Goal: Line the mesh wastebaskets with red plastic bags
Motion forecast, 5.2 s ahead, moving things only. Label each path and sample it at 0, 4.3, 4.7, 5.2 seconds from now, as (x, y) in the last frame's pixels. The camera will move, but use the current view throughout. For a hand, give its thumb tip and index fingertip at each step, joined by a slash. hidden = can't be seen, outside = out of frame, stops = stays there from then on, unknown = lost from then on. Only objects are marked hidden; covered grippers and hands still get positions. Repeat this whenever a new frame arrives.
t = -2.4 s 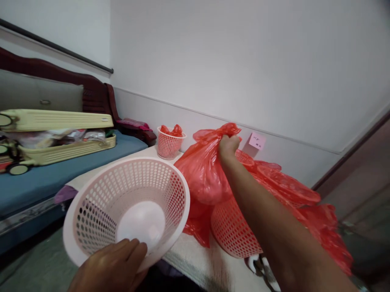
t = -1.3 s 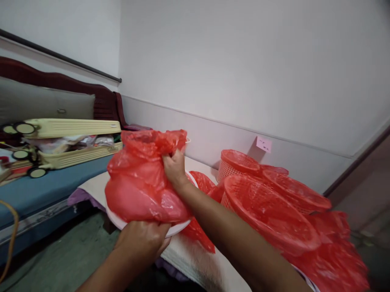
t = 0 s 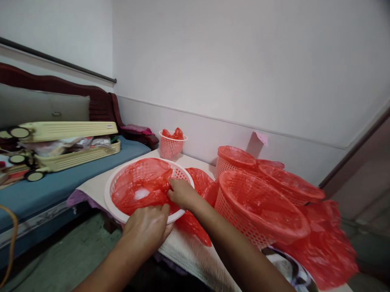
white mesh wastebasket: (149, 193) (203, 156) stops
red plastic bag: (143, 187) (204, 145) stops
left hand: (166, 219)/(163, 215) (200, 154)/(197, 150) (190, 146)/(189, 144) (176, 145)/(173, 146)

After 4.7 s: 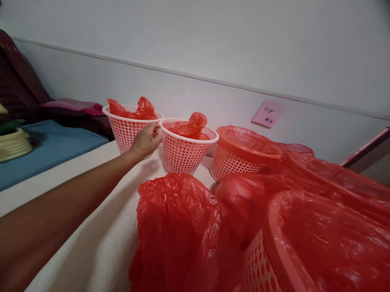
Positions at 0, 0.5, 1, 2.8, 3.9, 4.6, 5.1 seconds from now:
white mesh wastebasket: (130, 129) (127, 129) outside hidden hidden hidden hidden
red plastic bag: (134, 110) (134, 110) (134, 110) (134, 110) (134, 110) (134, 110) outside
left hand: (163, 133)/(162, 127) (135, 133)/(129, 135) outside unknown

